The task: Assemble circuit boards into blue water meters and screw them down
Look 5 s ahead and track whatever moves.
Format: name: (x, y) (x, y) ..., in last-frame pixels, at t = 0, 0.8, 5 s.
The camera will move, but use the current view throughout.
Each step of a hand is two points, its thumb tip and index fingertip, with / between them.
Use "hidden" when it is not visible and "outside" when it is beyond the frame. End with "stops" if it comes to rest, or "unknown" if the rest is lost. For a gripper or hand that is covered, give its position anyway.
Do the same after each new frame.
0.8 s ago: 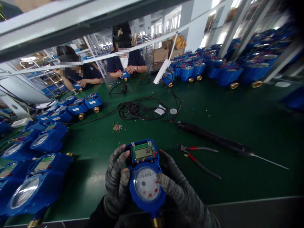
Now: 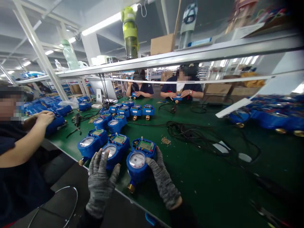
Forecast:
blue water meter with fitted display: (141, 161) (131, 147) (133, 146)
blue water meter with fitted display: (114, 150) (114, 142) (117, 141)
left hand: (116, 164)/(109, 151) (115, 150)/(112, 140) (171, 153)/(164, 141)
right hand: (149, 153)/(149, 146) (137, 142)/(137, 137) unknown

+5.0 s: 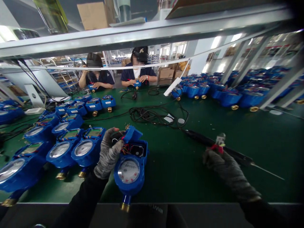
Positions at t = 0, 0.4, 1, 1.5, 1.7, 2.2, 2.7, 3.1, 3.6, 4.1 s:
blue water meter with open compartment: (131, 167) (130, 166) (132, 166) (136, 169) (138, 170) (129, 169) (128, 168) (126, 173) (127, 170) (127, 172)
LCD circuit board in blue holder: (130, 135) (129, 142) (138, 135) (139, 131) (140, 131) (141, 136) (139, 136) (134, 139) (135, 140) (131, 148)
red-handled cutting pliers: hidden (185, 136) (160, 126) (164, 124) (165, 124) (162, 127) (158, 124) (154, 130) (188, 153) (206, 167)
left hand: (123, 140)/(118, 130) (122, 132)/(117, 125) (125, 137)/(123, 121) (133, 153)/(132, 139) (135, 152)/(137, 144) (119, 143)/(120, 138) (123, 142)/(127, 134) (137, 155)/(135, 131) (128, 136)/(128, 129) (128, 133)/(134, 124)

